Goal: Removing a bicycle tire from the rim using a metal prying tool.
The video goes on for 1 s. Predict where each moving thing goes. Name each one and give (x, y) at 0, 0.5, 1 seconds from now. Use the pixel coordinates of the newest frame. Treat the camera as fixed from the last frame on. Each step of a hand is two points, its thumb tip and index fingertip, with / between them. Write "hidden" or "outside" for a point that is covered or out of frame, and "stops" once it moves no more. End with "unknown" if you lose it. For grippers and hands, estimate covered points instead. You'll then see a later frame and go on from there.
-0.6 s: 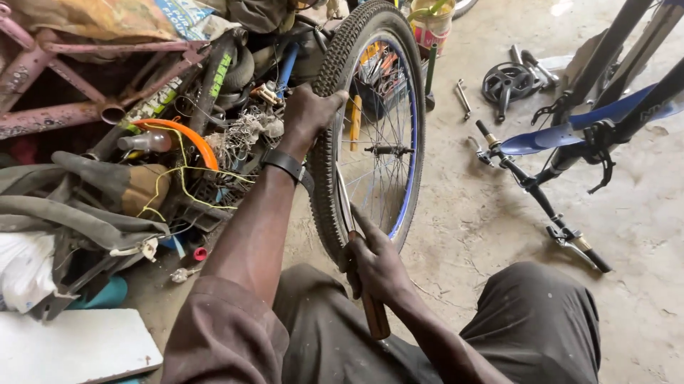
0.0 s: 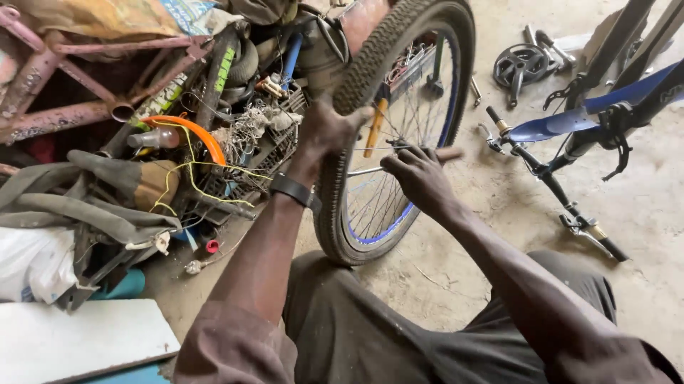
metal prying tool with wooden handle: (408, 163) (363, 205) (374, 272)
left hand: (375, 108)/(353, 94) (349, 162)/(313, 134) (348, 161)/(326, 141)
right hand: (380, 167)/(381, 166) (352, 195)/(347, 194) (361, 240)/(353, 227)

